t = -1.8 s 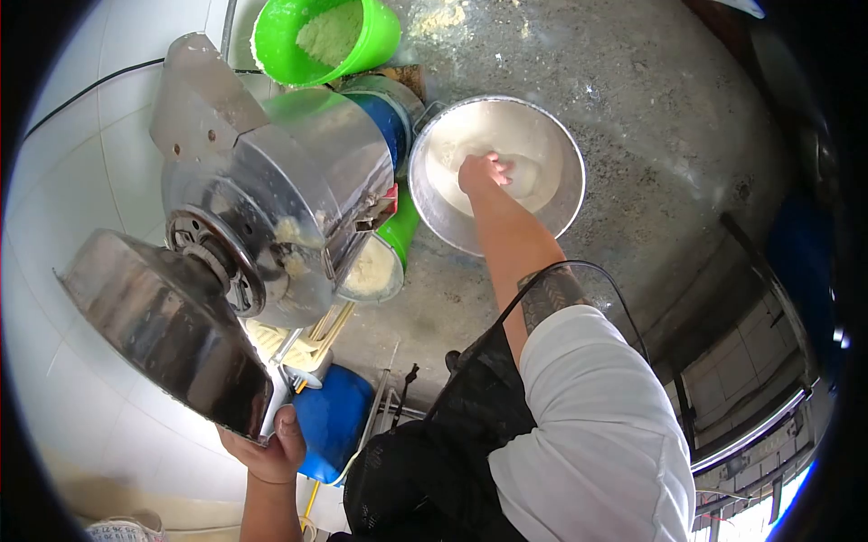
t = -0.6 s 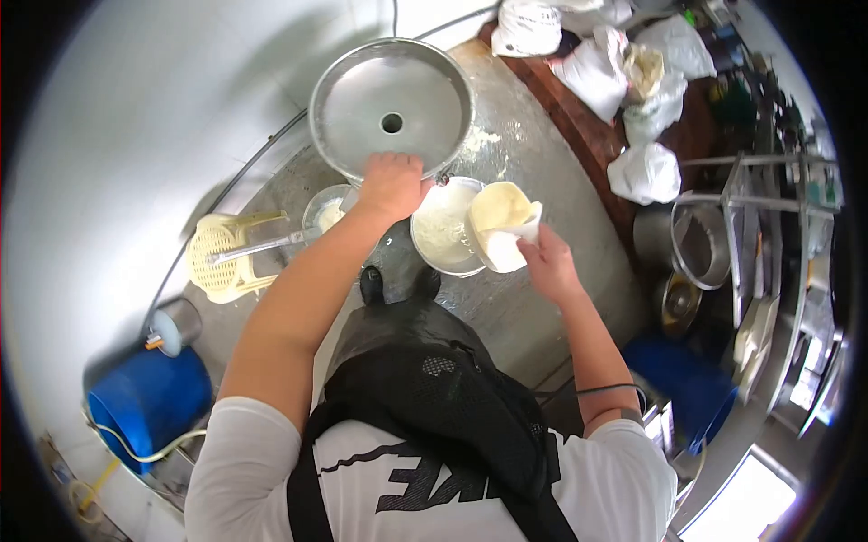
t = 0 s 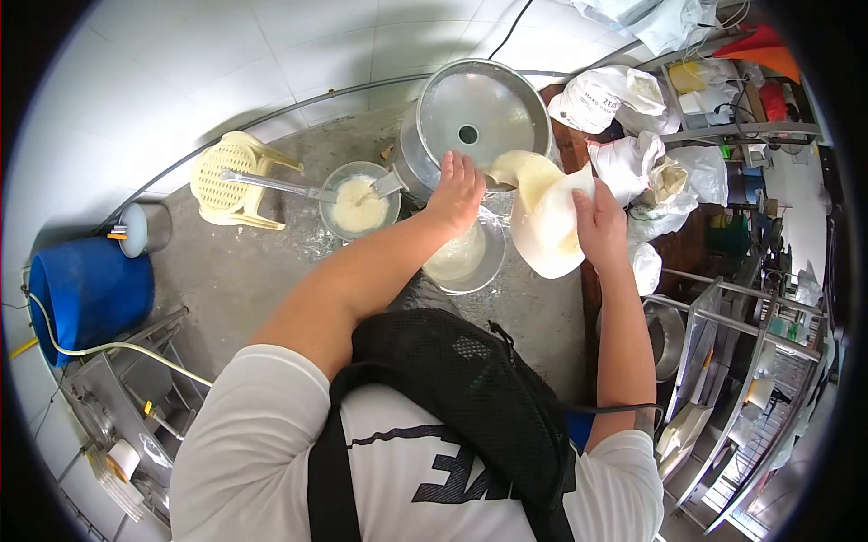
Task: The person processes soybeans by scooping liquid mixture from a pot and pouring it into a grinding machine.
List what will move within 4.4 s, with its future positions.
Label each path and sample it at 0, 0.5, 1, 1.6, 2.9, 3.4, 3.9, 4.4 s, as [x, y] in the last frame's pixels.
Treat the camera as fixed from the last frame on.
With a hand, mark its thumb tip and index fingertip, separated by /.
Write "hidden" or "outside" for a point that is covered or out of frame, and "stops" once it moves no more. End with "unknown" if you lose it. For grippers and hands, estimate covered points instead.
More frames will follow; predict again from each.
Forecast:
right hand: [580, 192]/[583, 184] [568, 180]/[572, 175] [566, 173]/[573, 173] [562, 166]/[574, 168] [556, 161]/[570, 166] [550, 160]/[565, 167] [541, 160]/[559, 164] [538, 154]/[555, 157]

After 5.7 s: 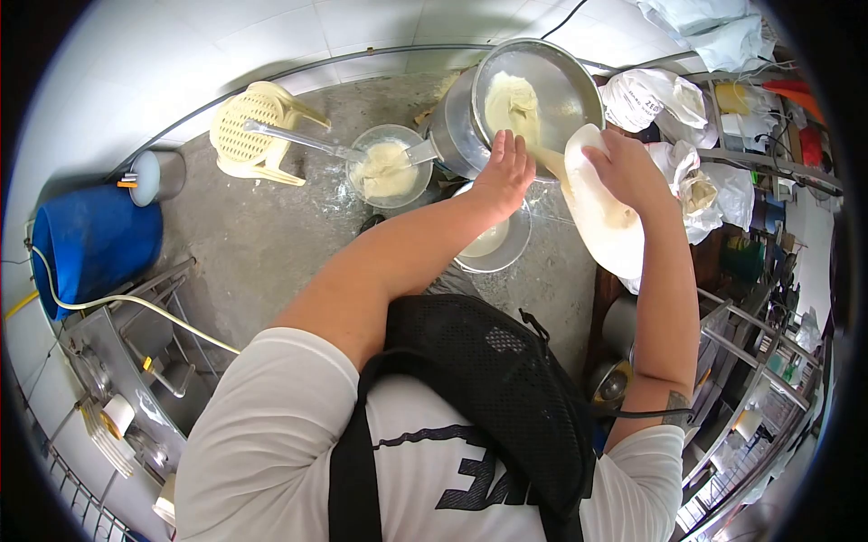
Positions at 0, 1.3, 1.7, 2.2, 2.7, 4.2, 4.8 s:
white plastic scoop: [601, 203] [600, 205] [541, 263] [637, 230] [584, 119] [543, 124] [541, 120]
left hand: [517, 183]/[528, 155] [519, 181]/[529, 156] [519, 184]/[532, 156] [419, 207]/[407, 163] [310, 225]/[287, 205] [259, 211]/[258, 206] [284, 263]/[277, 255]
right hand: [591, 149]/[606, 149] [629, 190]/[642, 189] [568, 284]/[570, 281] [649, 293]/[653, 285] [619, 174]/[623, 168] [547, 163]/[549, 168] [489, 342]/[487, 340]

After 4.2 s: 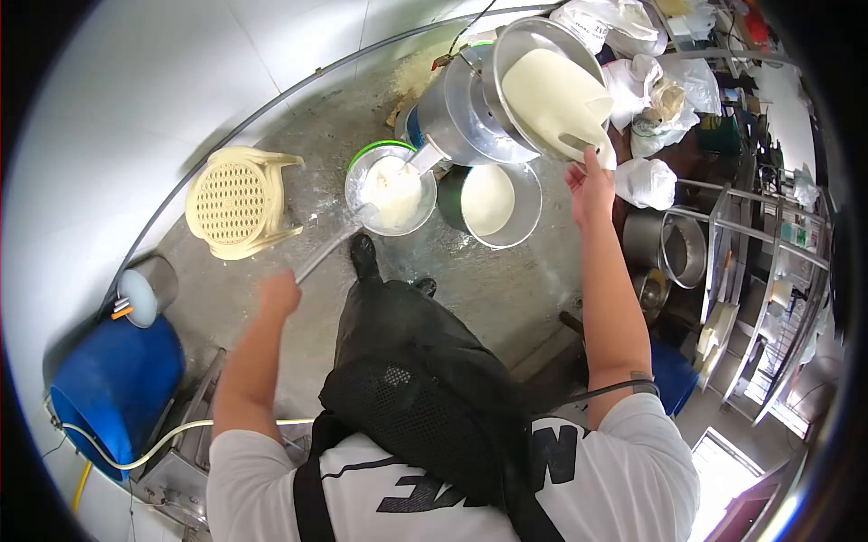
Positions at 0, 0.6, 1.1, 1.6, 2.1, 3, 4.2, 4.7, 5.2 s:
long-handled metal strainer: [387, 194] [395, 192] [415, 204] [405, 205] [391, 197] [383, 195] [391, 196] [407, 204] [409, 207]
left hand: [293, 287]/[288, 282] [349, 328]/[336, 324] [363, 339]/[347, 333] [361, 340]/[349, 333] [329, 335]/[319, 329] [323, 334]/[311, 326] [319, 329]/[306, 324] [308, 306]/[290, 296] [318, 319]/[301, 309]
right hand: [590, 148]/[586, 149] [575, 319]/[570, 317] [588, 360]/[582, 356] [587, 370]/[582, 367] [576, 365]/[571, 361] [558, 372]/[556, 364] [567, 379]/[563, 372] [592, 390]/[589, 382] [585, 390]/[580, 384]

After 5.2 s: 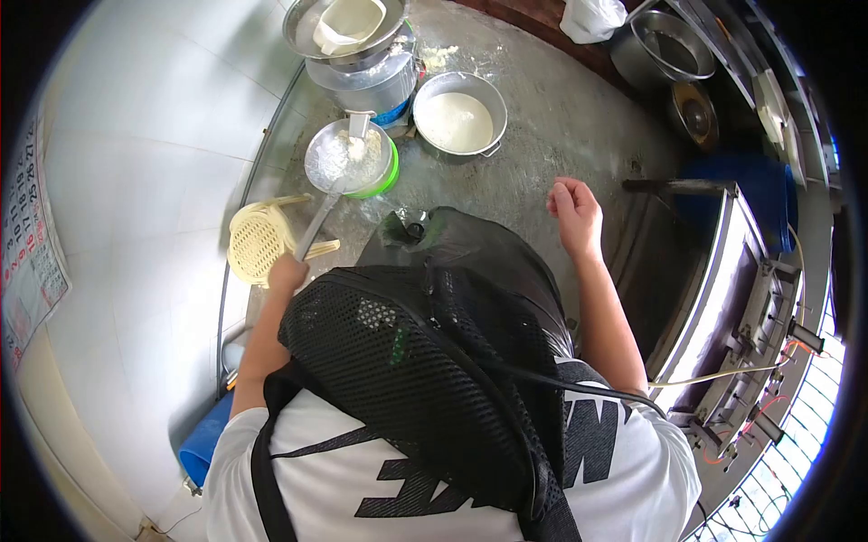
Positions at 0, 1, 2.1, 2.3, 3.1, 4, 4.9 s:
long-handled metal strainer: [346, 160] [340, 163] [332, 167] [337, 165] [355, 165] [411, 191] [631, 227]
left hand: [303, 267]/[294, 268] [328, 276]/[317, 282] [319, 267]/[307, 273] [320, 265]/[309, 272] [349, 264]/[337, 273] [345, 288]/[332, 289] [599, 217]/[600, 216]
right hand: [558, 186]/[554, 185] [515, 180]/[517, 179] [503, 184]/[507, 184] [505, 189]/[507, 190] [570, 229]/[568, 226] [617, 252]/[613, 250] [631, 374]/[626, 374]

